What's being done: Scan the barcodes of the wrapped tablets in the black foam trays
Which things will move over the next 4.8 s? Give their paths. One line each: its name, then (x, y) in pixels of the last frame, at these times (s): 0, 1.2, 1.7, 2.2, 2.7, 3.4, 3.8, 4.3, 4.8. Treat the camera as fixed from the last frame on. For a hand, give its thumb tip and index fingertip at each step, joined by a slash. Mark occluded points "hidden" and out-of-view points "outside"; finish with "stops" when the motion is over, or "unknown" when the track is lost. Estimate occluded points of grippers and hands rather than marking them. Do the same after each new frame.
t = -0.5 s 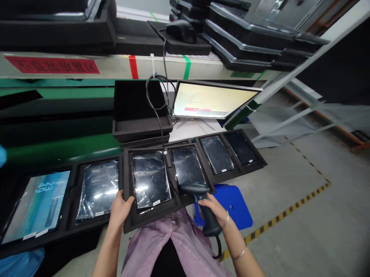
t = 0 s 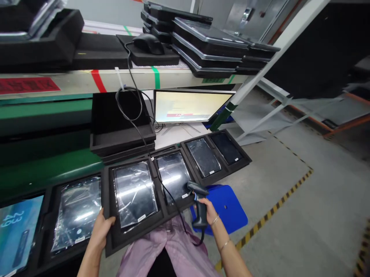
black handheld barcode scanner: (199, 202) (259, 163) (235, 172) (208, 182) (179, 193) (188, 194) (211, 194) (209, 206) (184, 214)
black foam tray: (153, 192) (220, 152) stops
wrapped tablet with dark screen: (135, 193) (207, 155) stops
wrapped tablet with dark screen: (175, 176) (231, 147) stops
black foam tray: (46, 223) (46, 223) (46, 223) (54, 217) (53, 217) (124, 190) (133, 190) (132, 191) (128, 190)
wrapped tablet with blue lock screen: (16, 235) (16, 235) (16, 235) (11, 233) (10, 232) (98, 198) (106, 195) (105, 196) (103, 193)
wrapped tablet with dark screen: (77, 213) (77, 213) (77, 213) (80, 206) (79, 205) (141, 179) (156, 180) (154, 181) (152, 182)
left hand: (113, 219)/(112, 210) (199, 167)/(193, 167) (200, 164)/(193, 166) (115, 203)/(111, 205) (106, 203)/(105, 205) (166, 174)/(162, 176) (162, 172)/(169, 163) (165, 158)/(163, 155) (163, 159)/(161, 155)
right hand: (199, 201)/(199, 200) (258, 162)/(255, 160) unknown

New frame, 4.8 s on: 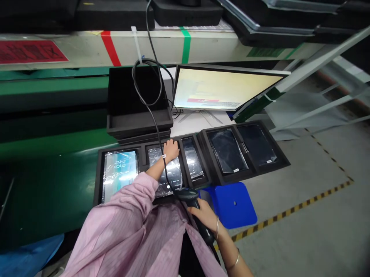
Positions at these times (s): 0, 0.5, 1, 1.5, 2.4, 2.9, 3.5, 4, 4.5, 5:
black handheld barcode scanner: (195, 211) (193, 209) (194, 192) (223, 197) (215, 190) (212, 187) (212, 188) (208, 195) (340, 221) (293, 173)
black foam tray: (142, 175) (143, 177) (141, 177) (162, 171) (165, 172) (165, 172) (163, 176) (151, 176) (225, 164) (252, 154)
wrapped tablet with blue lock screen: (119, 175) (121, 178) (122, 177) (143, 173) (148, 173) (118, 115) (142, 113) stops
wrapped tablet with dark screen: (165, 170) (164, 172) (164, 171) (183, 165) (185, 165) (185, 165) (184, 166) (176, 171) (254, 160) (272, 148)
left hand: (178, 149)/(176, 145) (106, 181)/(102, 179) (111, 181)/(103, 181) (138, 178)/(127, 181) (137, 175)/(130, 172) (124, 125)/(120, 122) (127, 141)/(126, 148) (112, 184)/(113, 184) (180, 173)/(175, 168) (226, 169)/(217, 169)
right hand: (189, 208)/(187, 204) (188, 203)/(189, 202) (194, 188)/(191, 187) (215, 192)/(215, 191) (211, 188)/(210, 184) (209, 184)/(209, 184) (209, 182)/(207, 180) (211, 191)/(198, 189) (348, 228)/(323, 201) (291, 170)/(284, 167)

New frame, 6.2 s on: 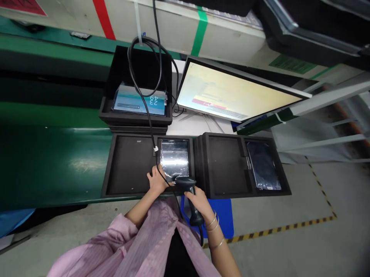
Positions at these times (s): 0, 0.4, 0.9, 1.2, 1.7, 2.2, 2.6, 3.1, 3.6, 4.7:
black handheld barcode scanner: (190, 196) (188, 197) (189, 198) (191, 198) (190, 199) (191, 199) (191, 197) (190, 198) (190, 199) (208, 203)
left hand: (172, 180)/(161, 165) (171, 184)/(161, 165) (170, 184)/(162, 166) (167, 168)/(160, 164) (166, 164)/(160, 163) (172, 177)/(162, 164) (169, 182)/(162, 163) (170, 183)/(162, 162) (170, 183)/(162, 162) (172, 161)/(168, 158)
right hand: (187, 192)/(186, 191) (186, 193)/(185, 193) (186, 193)/(185, 194) (187, 193)/(186, 194) (187, 194)/(187, 196) (188, 194)/(187, 195) (187, 194)/(187, 195) (187, 194)/(187, 196) (187, 195)/(186, 196) (207, 202)/(204, 197)

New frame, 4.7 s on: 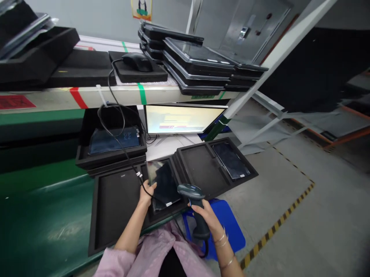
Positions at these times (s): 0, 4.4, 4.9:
black handheld barcode scanner: (196, 207) (184, 218) (178, 239)
wrapped tablet with dark screen: (164, 185) (201, 165) (201, 165)
black foam tray: hidden (108, 211) (119, 208)
wrapped tablet with blue lock screen: hidden (75, 222) (94, 210)
left hand: (156, 183)/(153, 182) (155, 201)/(156, 197) (156, 176)/(154, 173)
right hand: (194, 206)/(192, 203) (176, 217)/(182, 216) (172, 237)/(175, 238)

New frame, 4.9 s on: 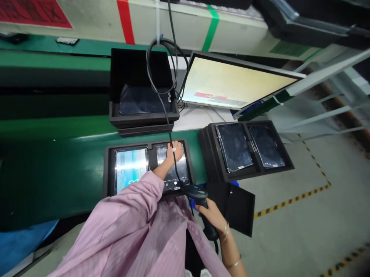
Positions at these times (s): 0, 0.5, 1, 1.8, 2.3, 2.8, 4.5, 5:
black handheld barcode scanner: (202, 208) (195, 209) (198, 210) (194, 207) (196, 207) (195, 191) (194, 193) (219, 222)
wrapped tablet with blue lock screen: (131, 169) (131, 168) (132, 172) (132, 172) (132, 176) (135, 178) (145, 72) (145, 72)
left hand: (182, 149)/(180, 145) (184, 148)/(182, 145) (184, 149)/(182, 146) (136, 175)/(132, 171) (123, 181)/(115, 185) (126, 185)/(122, 180) unknown
right hand: (197, 205)/(198, 206) (192, 207)/(192, 206) (194, 208)/(194, 206) (191, 205)/(191, 204) (192, 204)/(192, 202) (192, 188)/(191, 184) (194, 193)/(193, 186) (218, 227)/(219, 211)

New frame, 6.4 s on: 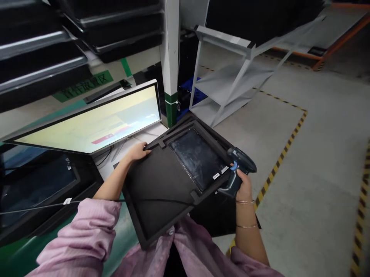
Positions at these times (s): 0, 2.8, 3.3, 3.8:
black handheld barcode scanner: (238, 170) hidden hidden (93, 232)
black foam tray: (176, 177) (185, 154) stops
wrapped tablet with dark screen: (199, 158) (199, 143) (199, 143) hidden

